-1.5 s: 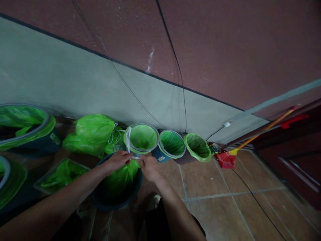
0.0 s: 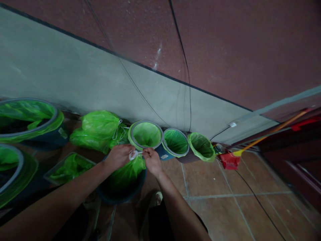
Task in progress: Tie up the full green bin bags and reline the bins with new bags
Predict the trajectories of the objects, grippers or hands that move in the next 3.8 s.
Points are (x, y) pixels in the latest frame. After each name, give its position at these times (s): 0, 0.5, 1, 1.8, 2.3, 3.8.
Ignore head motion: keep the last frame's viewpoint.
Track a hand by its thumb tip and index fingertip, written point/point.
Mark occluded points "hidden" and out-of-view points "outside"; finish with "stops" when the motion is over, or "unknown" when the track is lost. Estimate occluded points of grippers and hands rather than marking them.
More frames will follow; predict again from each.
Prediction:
left hand: (135, 154)/(131, 157) (136, 151)/(129, 158) (137, 144)/(130, 151) (142, 156)/(139, 159) (142, 157)/(136, 156) (138, 159)/(142, 157)
right hand: (145, 153)/(141, 153) (146, 152)/(144, 154) (143, 164)/(145, 158) (141, 152)/(138, 150) (141, 156)/(141, 159) (136, 159)/(137, 162)

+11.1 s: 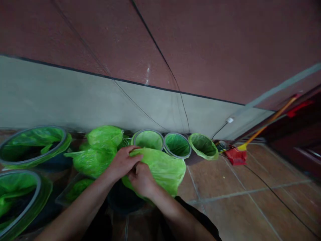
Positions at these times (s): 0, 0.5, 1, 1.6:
empty green bin bag: (160, 171) (147, 168) (158, 195) (163, 200)
left hand: (143, 155)/(140, 146) (135, 151)/(136, 150) (149, 166)/(149, 166) (158, 168)/(159, 158)
right hand: (128, 173)/(123, 170) (153, 169)/(153, 161) (170, 162)/(168, 166) (160, 169)/(154, 168)

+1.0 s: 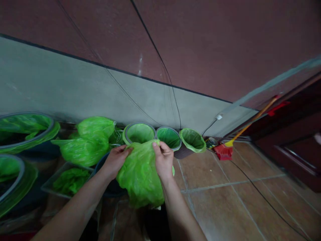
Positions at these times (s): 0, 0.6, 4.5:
empty green bin bag: (142, 174) (145, 177) (142, 158)
left hand: (135, 149)/(136, 150) (143, 149)/(145, 142) (111, 131)/(101, 123)
right hand: (154, 144)/(152, 148) (144, 150)/(139, 150) (175, 144)/(175, 144)

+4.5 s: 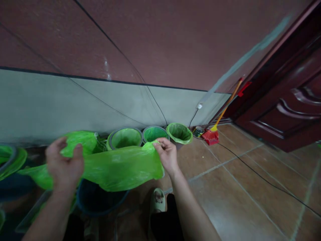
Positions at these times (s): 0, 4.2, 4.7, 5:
empty green bin bag: (120, 167) (82, 175) stops
right hand: (154, 144)/(155, 144) (149, 161)/(147, 156) (146, 155)/(148, 159) (146, 158)/(147, 154)

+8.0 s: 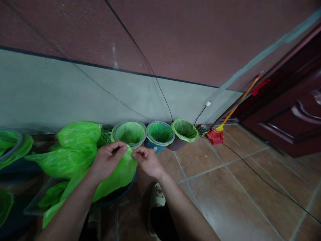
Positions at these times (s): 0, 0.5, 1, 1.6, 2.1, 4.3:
empty green bin bag: (108, 181) (92, 181) (92, 181) (90, 178) (117, 170) (103, 158)
left hand: (128, 147)/(129, 149) (133, 151)/(134, 143) (136, 154)/(136, 156) (133, 155)/(133, 156) (128, 153)/(127, 155) unknown
right hand: (131, 154)/(130, 157) (138, 147)/(137, 148) (139, 147)/(139, 151) (140, 147)/(141, 151) (153, 140)/(154, 144) (124, 171)/(119, 175)

